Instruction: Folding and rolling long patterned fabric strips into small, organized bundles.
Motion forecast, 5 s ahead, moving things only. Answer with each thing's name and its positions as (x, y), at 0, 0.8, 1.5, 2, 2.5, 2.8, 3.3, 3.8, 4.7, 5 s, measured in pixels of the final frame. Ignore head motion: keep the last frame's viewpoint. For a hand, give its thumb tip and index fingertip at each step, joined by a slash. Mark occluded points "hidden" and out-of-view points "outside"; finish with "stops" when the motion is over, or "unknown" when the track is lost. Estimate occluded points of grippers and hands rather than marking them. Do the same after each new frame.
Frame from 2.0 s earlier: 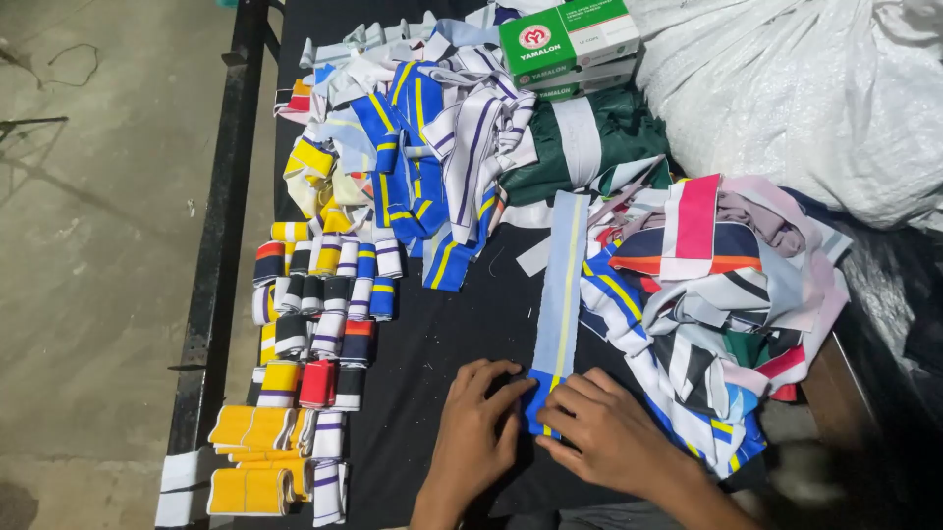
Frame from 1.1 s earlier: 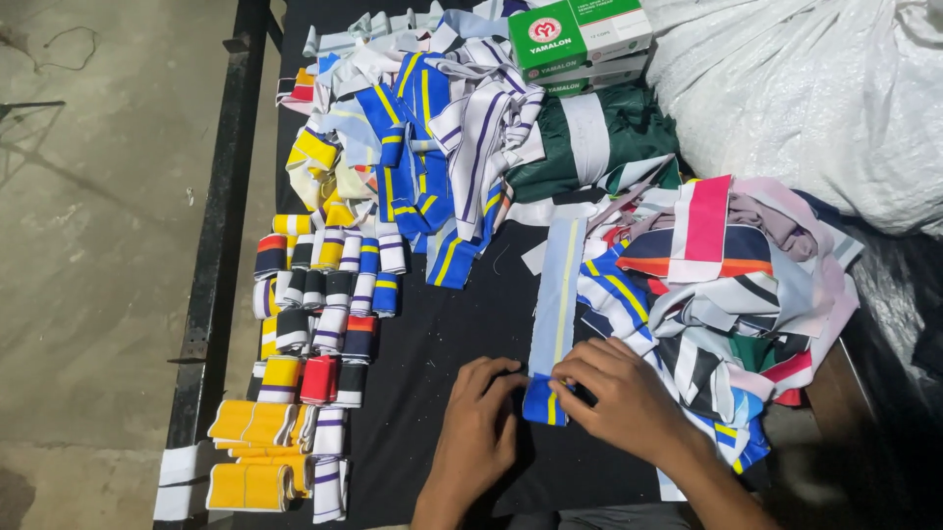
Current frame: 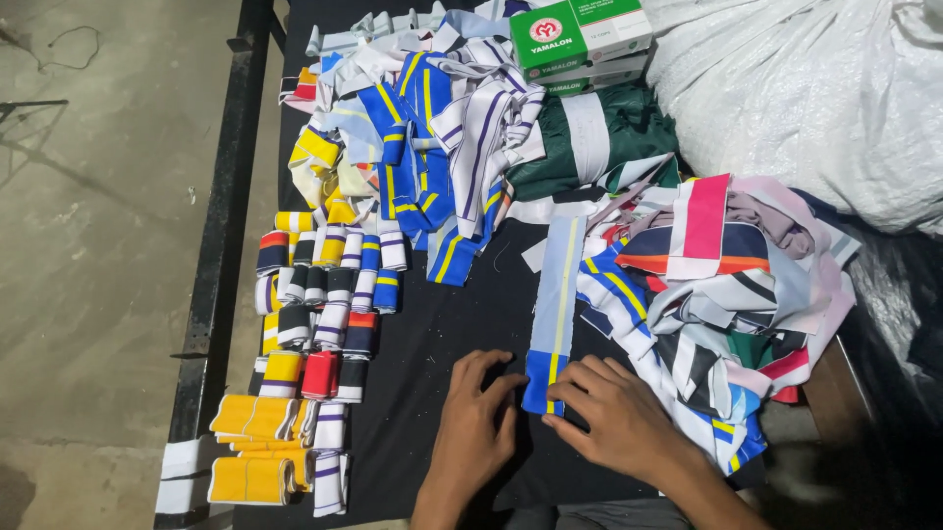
blue fabric strip with yellow stripe: (556, 319) (552, 345) (550, 331) (552, 331) (551, 331) (549, 329) (550, 328) (549, 326) (538, 348) (540, 342)
left hand: (508, 400)/(524, 376) (509, 401)/(529, 380) (508, 396)/(525, 363) (509, 400)/(530, 372) (506, 399)/(526, 369) (506, 396)/(526, 369) (507, 393)/(522, 360) (508, 392)/(524, 365) (496, 396)/(517, 371) (496, 386)/(514, 354)
right hand: (545, 417)/(546, 399) (540, 452)/(535, 448) (553, 375)/(555, 364) (557, 359)/(557, 347) (559, 385)/(555, 374) (535, 418)/(533, 399) (539, 407)/(536, 401) (540, 396)/(536, 395) (542, 379)/(543, 377) (565, 345)/(562, 312)

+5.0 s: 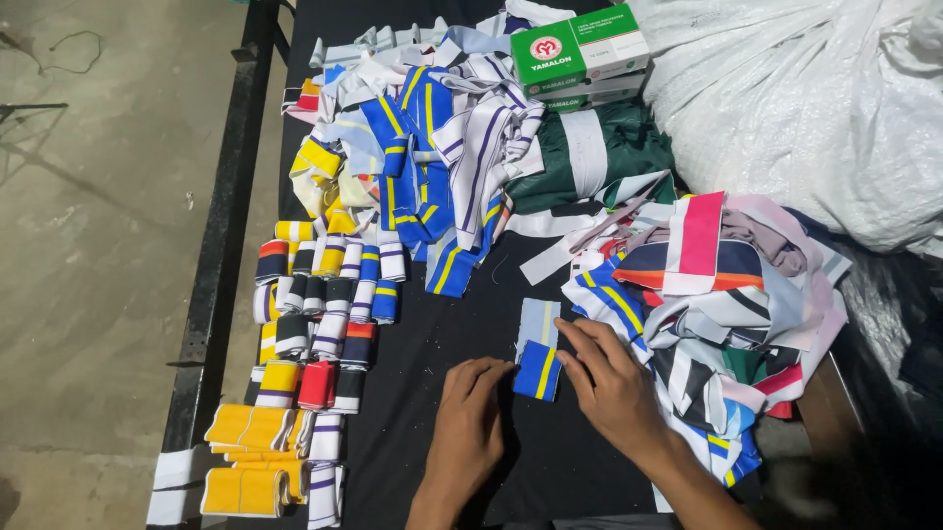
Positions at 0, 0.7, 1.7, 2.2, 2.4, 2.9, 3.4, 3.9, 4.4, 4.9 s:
blue fabric strip with yellow stripe: (538, 353) (536, 351) (535, 349) (537, 362) (533, 371) (535, 390) (533, 393) (532, 365) (529, 362) (533, 409)
left hand: (493, 397)/(512, 365) (500, 397)/(512, 367) (504, 395)/(515, 374) (533, 411)/(535, 384) (528, 409)/(533, 396) (526, 404)/(532, 388) (533, 406)/(529, 396) (504, 389)/(501, 360) (505, 391)/(505, 365) (531, 405)/(531, 397)
right hand: (562, 356)/(559, 324) (564, 375)/(562, 360) (544, 396)/(546, 385) (551, 404)/(548, 396) (546, 402)/(545, 396) (550, 402)/(542, 386) (549, 398)/(545, 387) (561, 360)/(557, 322) (540, 390)/(536, 381) (553, 406)/(543, 382)

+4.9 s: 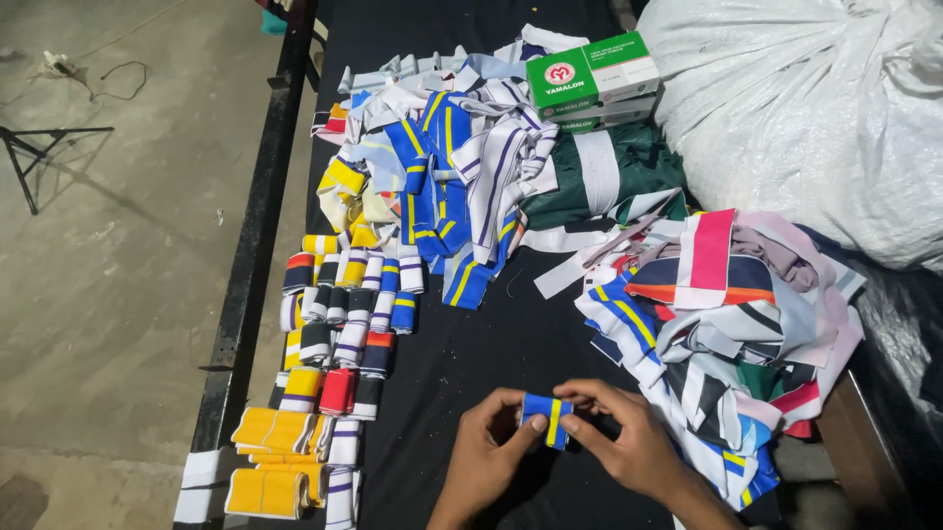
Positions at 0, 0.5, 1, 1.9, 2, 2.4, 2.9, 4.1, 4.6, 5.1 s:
blue fabric strip with yellow stripe: (547, 420) (546, 412) (555, 414) (554, 417) (549, 412) (542, 371) (360, 458) (370, 437) stops
left hand: (545, 415)/(544, 408) (541, 409)/(539, 402) (540, 413)/(546, 402) (555, 421)/(551, 417) (553, 418)/(548, 414) (567, 439)/(566, 422) (572, 446)/(575, 439) (611, 445)/(614, 435) (559, 422)/(571, 406) (567, 412)/(572, 406)
right hand: (566, 417)/(556, 393) (555, 415)/(547, 410) (570, 416)/(554, 400) (579, 416)/(559, 422) (570, 422)/(554, 413) (563, 364)/(550, 363) (370, 440)/(359, 448) (559, 417)/(568, 405) (495, 282)/(475, 261) (520, 272)/(510, 252)

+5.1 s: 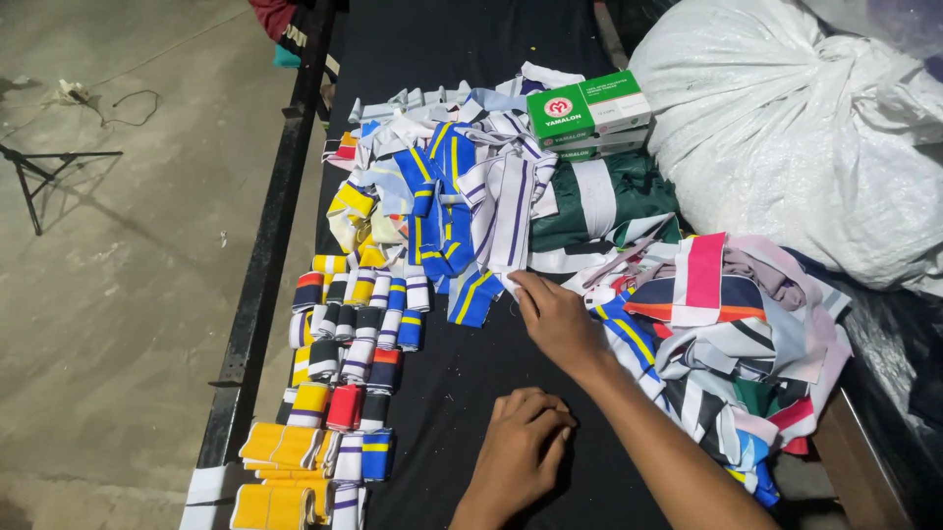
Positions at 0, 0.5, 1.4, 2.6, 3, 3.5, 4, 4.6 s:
white fabric strip with purple stripes: (510, 221) (513, 239) (655, 322) (524, 304) (531, 322) (537, 312) (537, 309) (535, 305)
left hand: (567, 430)/(572, 425) (565, 424)/(566, 423) (584, 465)/(595, 464) (534, 425)/(536, 395) (547, 435)/(555, 415) (509, 417)/(524, 390) (558, 446)/(550, 418) (521, 426)/(546, 404)
right hand: (520, 293)/(510, 275) (540, 296)/(537, 300) (891, 283)/(868, 269) (539, 342)/(523, 333) (561, 496)/(555, 476) (573, 426)/(568, 420) (568, 417)/(560, 395) (578, 450)/(573, 443)

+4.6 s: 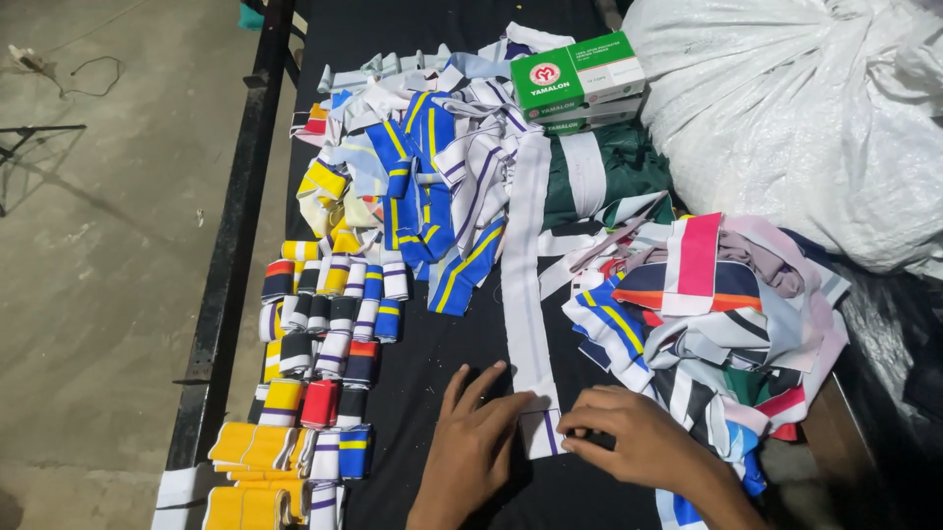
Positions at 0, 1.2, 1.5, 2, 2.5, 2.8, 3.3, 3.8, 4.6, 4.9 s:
left hand: (507, 422)/(532, 400) (551, 464)/(541, 435) (533, 441)/(537, 430) (533, 451)/(541, 443) (532, 452)/(532, 445) (529, 456)/(529, 452) (525, 453)/(526, 445) (533, 450)/(529, 439) (528, 434)/(519, 430) (527, 434)/(520, 428)
right hand: (566, 444)/(560, 436) (556, 453)/(555, 447) (556, 446)/(549, 438) (557, 458)/(554, 453) (563, 454)/(557, 448) (562, 459)/(552, 451) (560, 455)/(552, 451) (558, 435)/(549, 439) (563, 415)/(560, 415) (563, 414)/(561, 410)

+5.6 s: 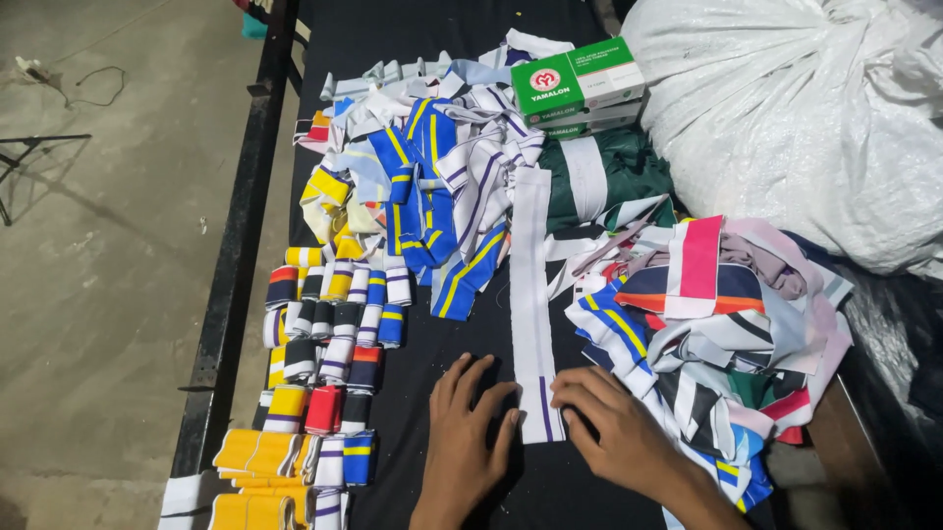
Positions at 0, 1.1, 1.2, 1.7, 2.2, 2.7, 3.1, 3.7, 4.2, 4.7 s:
white fabric strip with purple stripes: (530, 306) (529, 310) (528, 314) (529, 322) stops
left hand: (514, 410)/(512, 386) (533, 435)/(538, 422) (526, 433)/(537, 416) (526, 419)/(530, 411) (523, 406)/(511, 372) (506, 406)/(512, 391) (511, 409)/(513, 408) (509, 410)/(514, 410) (521, 425)/(522, 413) (539, 430)/(536, 418)
right hand: (565, 413)/(555, 408) (552, 437)/(543, 394) (550, 443)/(543, 409) (559, 421)/(550, 411) (554, 407)/(547, 375) (560, 406)/(554, 379) (569, 407)/(554, 383) (550, 437)/(544, 411) (557, 426)/(547, 414) (563, 420)/(555, 414)

